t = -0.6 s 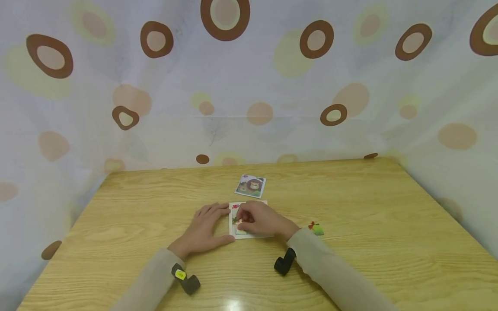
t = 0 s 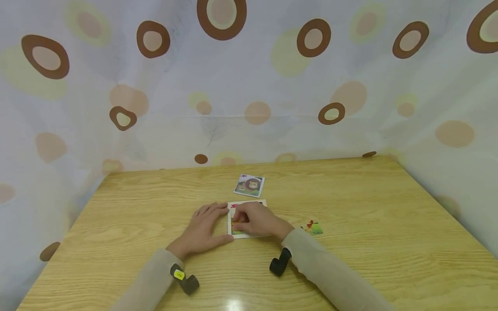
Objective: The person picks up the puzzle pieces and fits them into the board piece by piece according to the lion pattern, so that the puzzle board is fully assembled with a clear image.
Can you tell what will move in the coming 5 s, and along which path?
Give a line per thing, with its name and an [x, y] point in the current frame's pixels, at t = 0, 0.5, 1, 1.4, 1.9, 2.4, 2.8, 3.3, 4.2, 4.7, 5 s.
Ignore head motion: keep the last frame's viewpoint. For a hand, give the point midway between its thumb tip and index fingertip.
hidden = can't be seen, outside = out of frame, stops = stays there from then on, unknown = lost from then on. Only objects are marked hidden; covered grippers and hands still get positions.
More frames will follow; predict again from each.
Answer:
orange and green puzzle piece: [303, 228] [303, 228] [303, 228] [303, 228] [303, 228] [294, 231] [288, 225] [264, 222] [252, 225] stops
right hand: [240, 222] [241, 225] [250, 218] [273, 215] [298, 225] [299, 232] [291, 227] [263, 216] [251, 220] stops

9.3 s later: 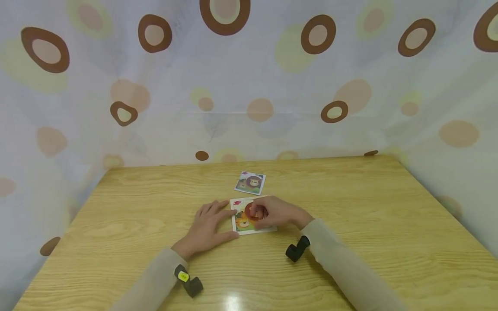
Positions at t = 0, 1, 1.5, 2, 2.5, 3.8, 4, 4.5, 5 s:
green puzzle piece with red-brown patch: hidden [313, 225] [314, 226] [308, 217] [284, 207] [265, 220] stops
right hand: [259, 219] [312, 221] [319, 225] [308, 219] [284, 204] [266, 216] [267, 218] stops

